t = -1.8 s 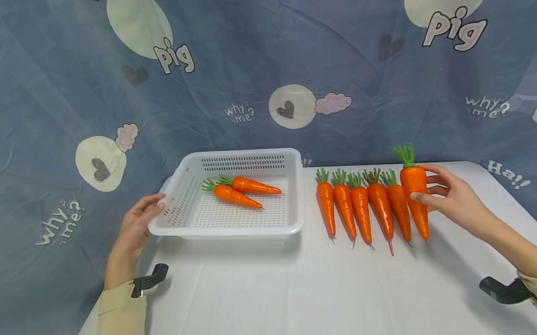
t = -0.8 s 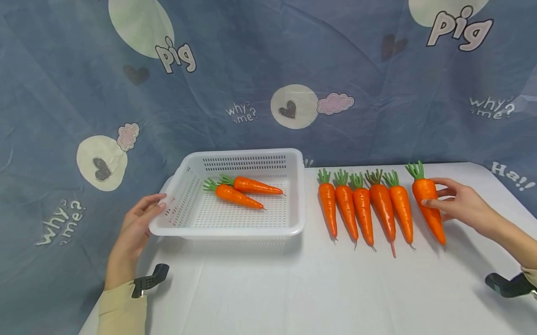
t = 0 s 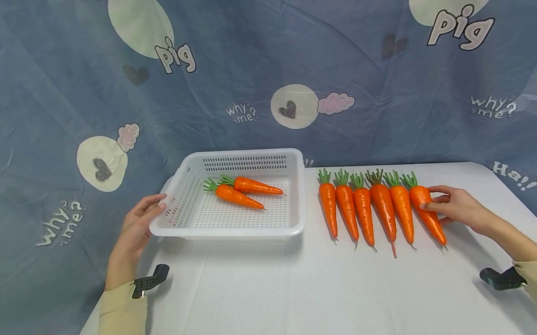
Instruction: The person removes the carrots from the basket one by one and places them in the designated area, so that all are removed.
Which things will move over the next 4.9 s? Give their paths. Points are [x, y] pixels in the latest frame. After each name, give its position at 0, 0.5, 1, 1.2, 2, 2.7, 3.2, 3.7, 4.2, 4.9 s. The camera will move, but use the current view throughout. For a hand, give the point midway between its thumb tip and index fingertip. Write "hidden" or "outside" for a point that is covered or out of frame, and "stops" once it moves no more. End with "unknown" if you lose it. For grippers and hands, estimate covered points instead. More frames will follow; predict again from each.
orange toy carrot with green top: [426, 210] [422, 211] [420, 212] [420, 212] [411, 211] stops
right hand: [414, 198] [411, 198] [412, 199] [413, 199] [418, 195] [396, 196] [371, 198] [350, 205] [334, 206] [305, 208]

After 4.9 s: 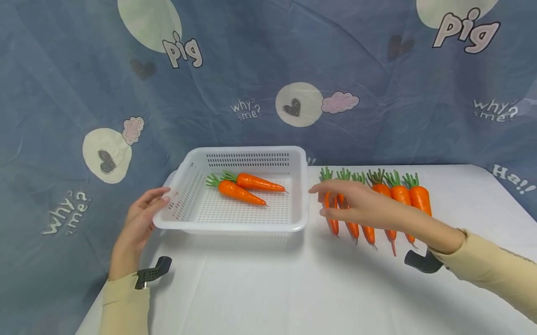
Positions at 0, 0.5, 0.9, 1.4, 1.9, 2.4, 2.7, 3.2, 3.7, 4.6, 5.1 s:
right hand: [308, 205] [288, 202] [272, 184] [257, 170] [241, 156] [231, 155] [227, 158] [230, 165] [235, 174] [234, 187] [234, 186]

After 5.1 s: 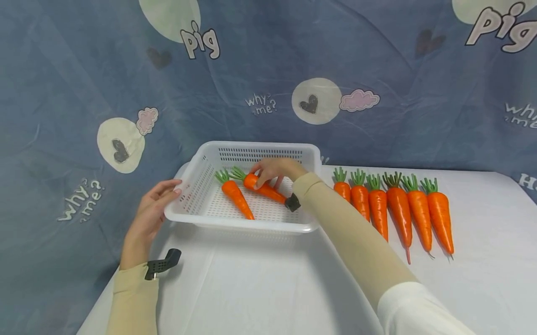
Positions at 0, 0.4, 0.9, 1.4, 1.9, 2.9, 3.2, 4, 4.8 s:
orange toy carrot with green top: [261, 187] [258, 182] [252, 179] [248, 176] [245, 170] [245, 164] [247, 164] [262, 167] [296, 186]
right hand: [244, 182] [242, 178] [235, 173] [231, 169] [229, 163] [229, 154] [230, 152] [247, 149] [281, 165]

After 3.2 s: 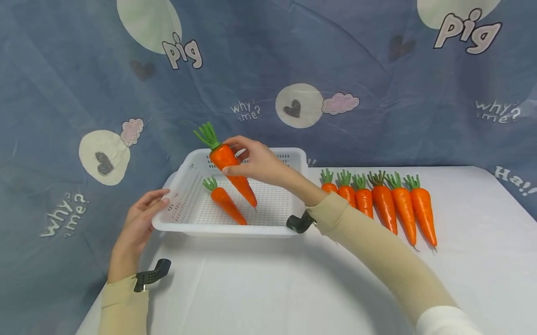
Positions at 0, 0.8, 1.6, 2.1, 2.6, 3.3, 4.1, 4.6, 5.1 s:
orange toy carrot with green top: [231, 169] [245, 172] [280, 188] [295, 193] [309, 199] [330, 203] [355, 205] [385, 209] [410, 210]
right hand: [216, 159] [232, 155] [267, 170] [283, 174] [298, 180] [318, 184] [344, 187] [371, 190] [397, 191]

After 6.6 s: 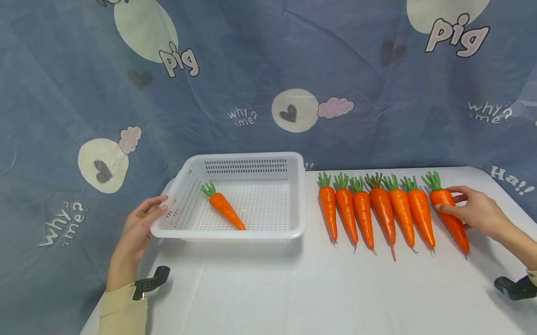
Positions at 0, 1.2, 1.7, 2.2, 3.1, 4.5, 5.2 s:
orange toy carrot with green top: [449, 215] [441, 215] [430, 210] stops
right hand: [433, 201] [432, 202] [437, 194] [414, 196] [356, 208] [294, 204] [266, 198]

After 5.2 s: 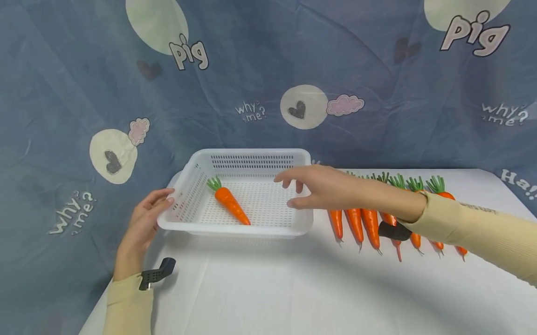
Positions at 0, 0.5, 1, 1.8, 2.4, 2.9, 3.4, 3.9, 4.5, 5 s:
orange toy carrot with green top: [230, 203] [230, 203] [230, 203] [230, 203] [230, 203] [230, 203] [230, 204] [233, 203] [233, 190] [227, 173]
right hand: [274, 194] [252, 184] [235, 170] [216, 163] [213, 179] [216, 189] [217, 196] [218, 198] [216, 186] [213, 165]

